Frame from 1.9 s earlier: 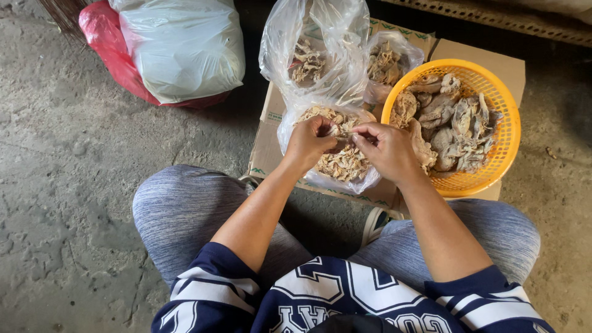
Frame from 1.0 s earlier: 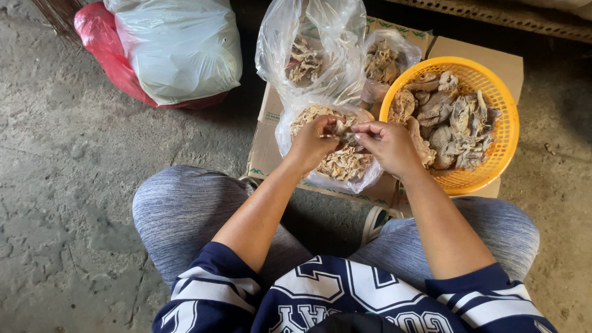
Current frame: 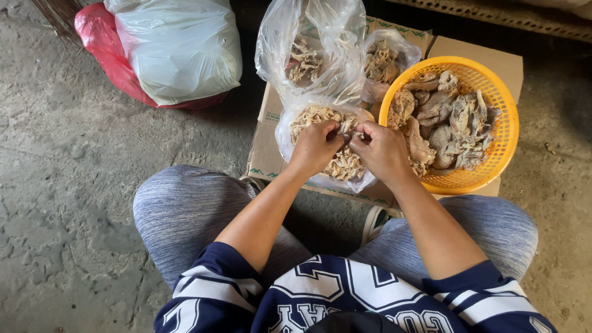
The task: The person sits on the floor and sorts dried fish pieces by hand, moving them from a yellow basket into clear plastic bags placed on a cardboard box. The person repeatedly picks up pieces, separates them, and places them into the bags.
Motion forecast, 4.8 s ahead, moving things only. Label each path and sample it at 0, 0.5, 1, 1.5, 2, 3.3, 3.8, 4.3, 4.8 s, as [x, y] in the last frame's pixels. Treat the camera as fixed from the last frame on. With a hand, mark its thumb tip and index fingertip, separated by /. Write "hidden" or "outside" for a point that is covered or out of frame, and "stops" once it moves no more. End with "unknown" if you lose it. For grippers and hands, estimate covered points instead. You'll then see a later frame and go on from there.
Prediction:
small dried fish piece: [347, 129] [338, 137] [341, 135] [345, 131] [344, 125] hidden [342, 128] [347, 121] [346, 132]
left hand: [342, 137]/[337, 135] [332, 140]/[333, 140] [342, 143]/[345, 123] [341, 138]/[341, 125] [320, 136]/[335, 125] [302, 151]/[302, 149] [335, 136]/[336, 119] [343, 135]/[337, 128] [341, 137]/[341, 135]
right hand: [352, 140]/[355, 133] [346, 142]/[339, 126] [348, 136]/[351, 132] [351, 139]/[350, 128] [357, 139]/[354, 138] [342, 131]/[337, 117] [350, 131]/[350, 120] [354, 127]/[355, 121] [346, 137]/[348, 128]

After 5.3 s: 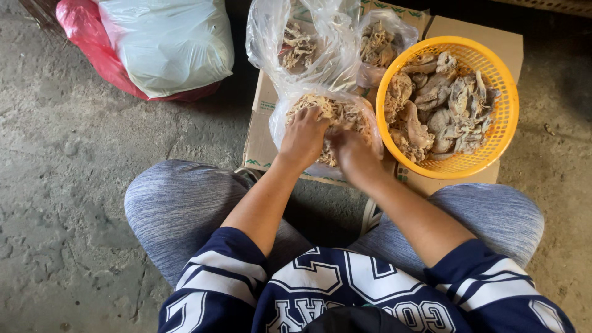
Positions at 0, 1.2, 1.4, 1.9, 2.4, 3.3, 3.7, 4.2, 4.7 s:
long pale dried fish piece: [415, 127] [415, 127] [416, 123] [394, 117] [332, 117] [327, 113] [324, 117] [341, 121] [339, 117]
left hand: [317, 131]/[330, 121] [321, 122]/[326, 119] [331, 140]/[335, 114] [365, 132]/[360, 109] [337, 122]/[334, 110] [337, 127]/[328, 115] [335, 126]/[331, 119] [340, 129]/[340, 123] [343, 125]/[340, 119]
right hand: [337, 141]/[331, 136] [409, 133]/[427, 122] [406, 138]/[425, 129] [400, 127]/[395, 116] [348, 133]/[342, 124] [342, 126]/[343, 112] [369, 104]/[365, 102] [372, 121]/[371, 116] [353, 130]/[353, 116]

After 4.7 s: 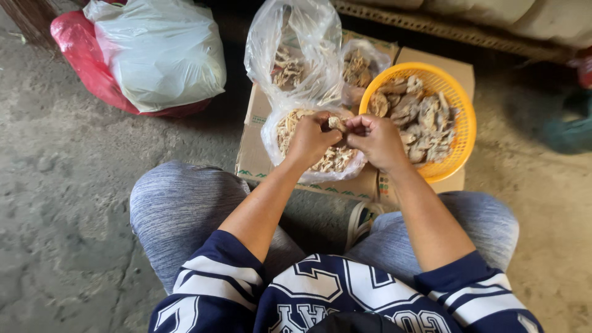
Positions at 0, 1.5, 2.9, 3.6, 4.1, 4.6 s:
long pale dried fish piece: [337, 124] [348, 122] [351, 131] [354, 129] [350, 126] [348, 124]
left hand: [338, 134]/[335, 129] [345, 126]/[349, 109] [349, 137]/[348, 129] [347, 124]/[347, 121] [349, 133]/[348, 127] [344, 135]/[345, 126]
right hand: [347, 140]/[346, 127] [365, 130]/[362, 121] [368, 139]/[364, 124] [362, 131]/[360, 124] [356, 135]/[356, 130] [362, 132]/[358, 129]

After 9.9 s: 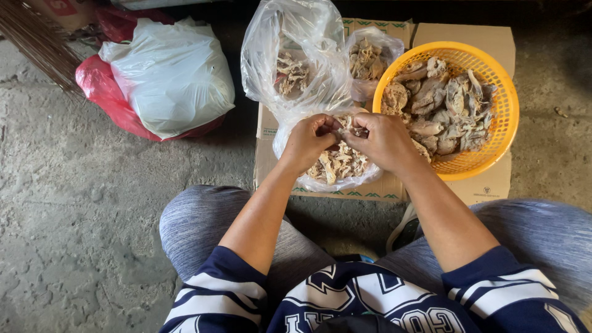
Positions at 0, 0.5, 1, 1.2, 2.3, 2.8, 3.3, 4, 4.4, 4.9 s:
long pale dried fish piece: [344, 129] [346, 129] [338, 128] [335, 127] [340, 126] [337, 119] [335, 118] [336, 128] [338, 122] [336, 123]
left hand: [333, 136]/[338, 129] [340, 132]/[334, 125] [326, 129]/[330, 125] [325, 128]/[329, 122] [332, 130]/[333, 126] [335, 125]/[337, 123] [332, 123]/[332, 127] [331, 133]/[333, 134] [334, 131]/[333, 125] [338, 131]/[337, 130]
right hand: [345, 137]/[357, 135] [344, 140]/[349, 130] [347, 137]/[344, 132] [343, 137]/[342, 130] [339, 142]/[342, 130] [348, 129]/[344, 117] [348, 122]/[346, 120] [343, 129]/[343, 121] [346, 132]/[344, 125] [354, 123]/[353, 120]

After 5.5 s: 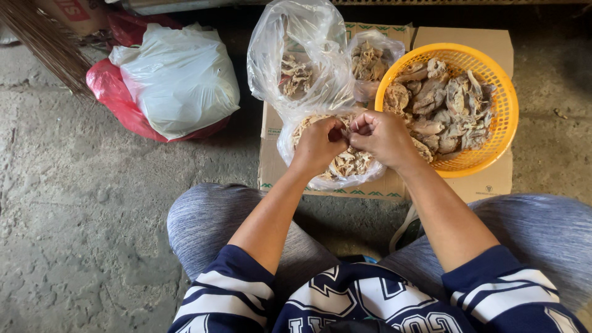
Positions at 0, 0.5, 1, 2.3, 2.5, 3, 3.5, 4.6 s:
thin dried fish strip: hidden hidden hidden [343, 140] [344, 140] [333, 129] [348, 133] [346, 125]
left hand: [344, 143]/[341, 133] [336, 136]/[330, 130] [325, 142]/[325, 131] [335, 145]/[333, 141] [338, 145]/[337, 143] [336, 140]/[331, 128] [344, 141]/[342, 137] [342, 128]/[341, 121]
right hand: [350, 139]/[351, 131] [350, 134]/[356, 128] [344, 155]/[348, 151] [347, 144]/[342, 133] [352, 140]/[351, 136] [345, 139]/[342, 127] [352, 137]/[350, 130] [354, 134]/[350, 124]

